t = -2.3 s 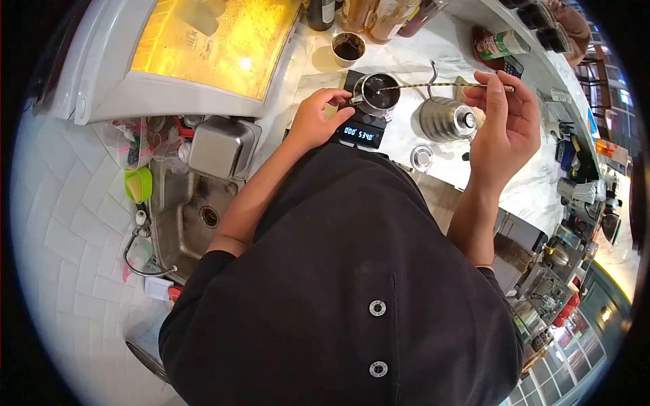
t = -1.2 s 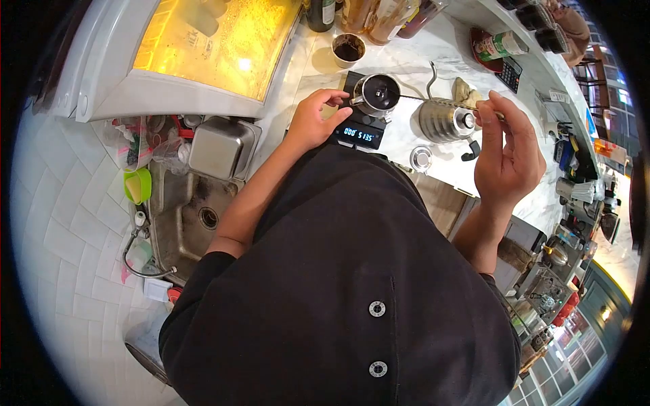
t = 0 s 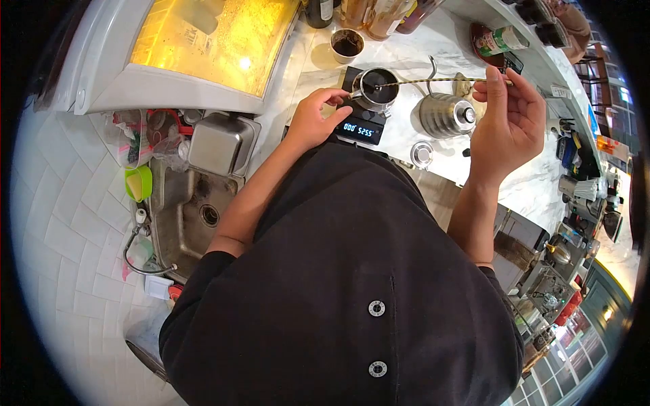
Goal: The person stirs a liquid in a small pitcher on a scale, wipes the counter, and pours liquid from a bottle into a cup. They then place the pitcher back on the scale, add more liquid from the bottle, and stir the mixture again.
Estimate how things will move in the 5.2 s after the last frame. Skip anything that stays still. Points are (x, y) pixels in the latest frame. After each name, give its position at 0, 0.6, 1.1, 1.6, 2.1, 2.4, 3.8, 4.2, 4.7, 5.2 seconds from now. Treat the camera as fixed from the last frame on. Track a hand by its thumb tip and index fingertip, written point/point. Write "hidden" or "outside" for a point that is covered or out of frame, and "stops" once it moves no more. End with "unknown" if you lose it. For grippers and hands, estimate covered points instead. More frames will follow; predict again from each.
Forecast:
long twisted metal bar spoon: (445, 79) (432, 80) (432, 78) (436, 99) (432, 81) (436, 70) (436, 96) (442, 76) (432, 93) (437, 95)
right hand: (493, 72)/(503, 71) (436, 79)/(446, 68) (442, 77)/(451, 76) (441, 94)/(452, 87) (439, 72)/(438, 71) (457, 66)/(456, 59) (440, 86)/(443, 82) (462, 76)/(465, 70) (437, 85)/(440, 74) (460, 84)/(463, 74)

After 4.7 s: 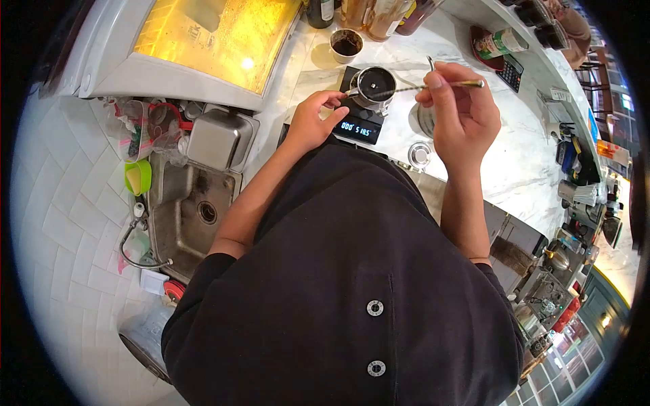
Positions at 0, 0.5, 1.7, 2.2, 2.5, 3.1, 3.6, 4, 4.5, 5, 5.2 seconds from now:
long twisted metal bar spoon: (425, 87) (430, 89) (431, 68) (427, 72) (433, 80) (433, 73) (435, 94) (433, 90) (448, 73) (449, 96) (450, 105)
left hand: (346, 111)/(343, 96) (347, 111)/(344, 96) (344, 109)/(341, 95) (344, 109)/(341, 95) (342, 109)/(340, 95) (340, 112)/(337, 98) (341, 115)/(338, 99) (346, 117)/(343, 101) (350, 114)/(345, 100) (347, 114)/(330, 93) (352, 116)/(341, 96)
right hand: (430, 78)/(432, 68) (453, 79)/(456, 68) (464, 63)/(467, 55) (456, 63)/(459, 55) (466, 70)/(469, 62) (468, 70)/(475, 66) (467, 85)/(478, 83) (459, 75)/(465, 66) (482, 74)/(486, 63) (477, 96)/(484, 82) (467, 100)/(474, 87)

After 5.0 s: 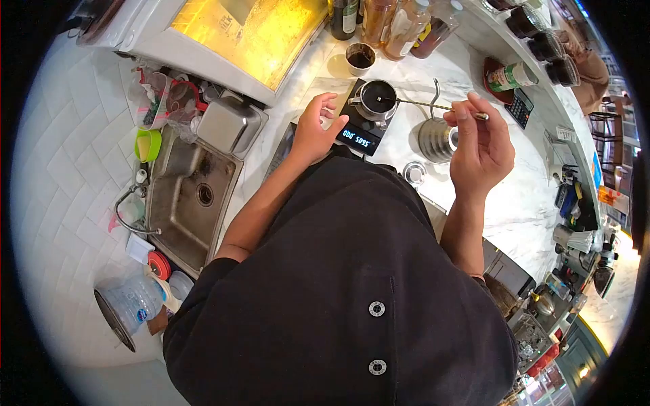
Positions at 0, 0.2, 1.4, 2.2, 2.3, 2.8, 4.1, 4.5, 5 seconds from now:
long twisted metal bar spoon: (432, 106) (428, 111) (441, 93) (429, 90) (433, 85) (436, 99) (431, 86) (438, 101) (431, 82)
left hand: (346, 120)/(334, 98) (351, 121)/(344, 102) (362, 123)/(351, 97) (360, 124)/(348, 99) (359, 125)/(347, 100) (362, 124)/(350, 98) (363, 121)/(352, 97) stops
right hand: (459, 108)/(467, 95) (446, 109)/(454, 96) (456, 86)/(452, 74) (428, 84)/(425, 78) (434, 78)/(435, 67) (441, 94)/(443, 90) (430, 81)/(431, 70) (437, 93)/(442, 82) (437, 79)/(440, 70)

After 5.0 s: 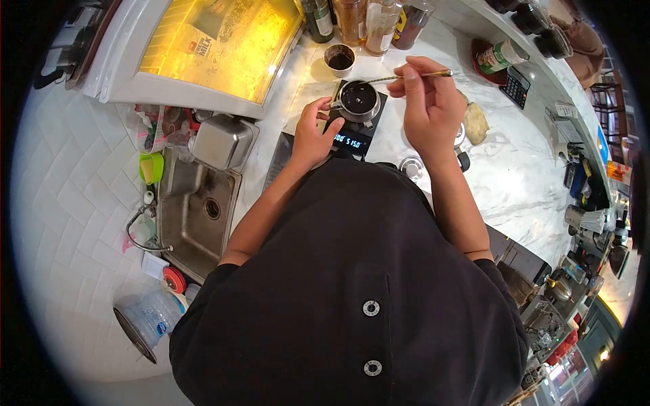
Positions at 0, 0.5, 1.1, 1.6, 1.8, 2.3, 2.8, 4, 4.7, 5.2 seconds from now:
long twisted metal bar spoon: (397, 77) (396, 90) (401, 95) (406, 83) (399, 97) (394, 69) (375, 82) (388, 74) (385, 72) (382, 92)
left hand: (342, 122)/(329, 100) (342, 123)/(330, 101) (343, 123)/(331, 102) (337, 122)/(326, 101) (336, 120)/(325, 100) (326, 113)/(318, 92) (326, 109)/(321, 89) (325, 114)/(319, 94) (330, 115)/(323, 92) (332, 116)/(325, 92)
right hand: (403, 73)/(405, 62) (395, 80)/(393, 69) (405, 82)/(406, 71) (424, 75)/(428, 70) (409, 84)/(414, 75) (412, 65)/(420, 57) (386, 72)/(393, 62) (415, 75)/(415, 66) (409, 74)/(411, 61) (402, 85)/(403, 68)

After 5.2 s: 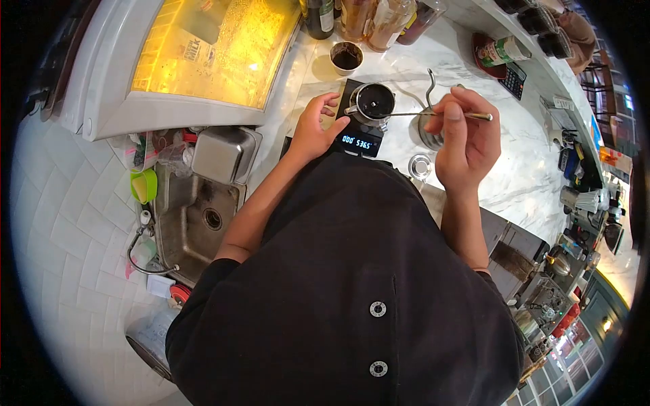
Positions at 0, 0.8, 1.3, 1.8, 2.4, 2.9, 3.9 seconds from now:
long twisted metal bar spoon: (429, 113) (428, 112) (436, 97) (419, 93) (424, 119) (425, 89) (434, 104)
right hand: (450, 108)/(451, 90) (449, 104)/(457, 87) (468, 101)/(479, 88) (439, 89)/(445, 73) (447, 110)/(459, 89) (449, 89)/(454, 77) (456, 107)/(468, 98)

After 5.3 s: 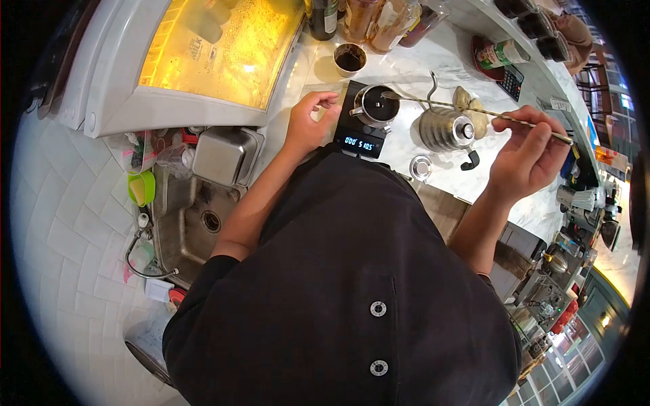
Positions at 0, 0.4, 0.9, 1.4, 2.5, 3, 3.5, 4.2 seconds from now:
long twisted metal bar spoon: (477, 111) (442, 38) (373, 15) (376, 14) (370, 30) (367, 34) (363, 40) (363, 40)
left hand: (339, 110)/(337, 97) (339, 81)/(322, 57) (356, 74)/(335, 46) (357, 75)/(338, 49) (358, 75)/(338, 48) (357, 77)/(334, 47) (334, 107)/(312, 80) (337, 151)/(327, 130)
right hand: (546, 126)/(539, 113) (479, 30)/(473, 23) (379, 5)/(374, 3) (371, 19)/(371, 19) (364, 33)/(372, 32) (371, 40)/(375, 36) (419, 72)/(418, 63) (430, 181)/(421, 187)

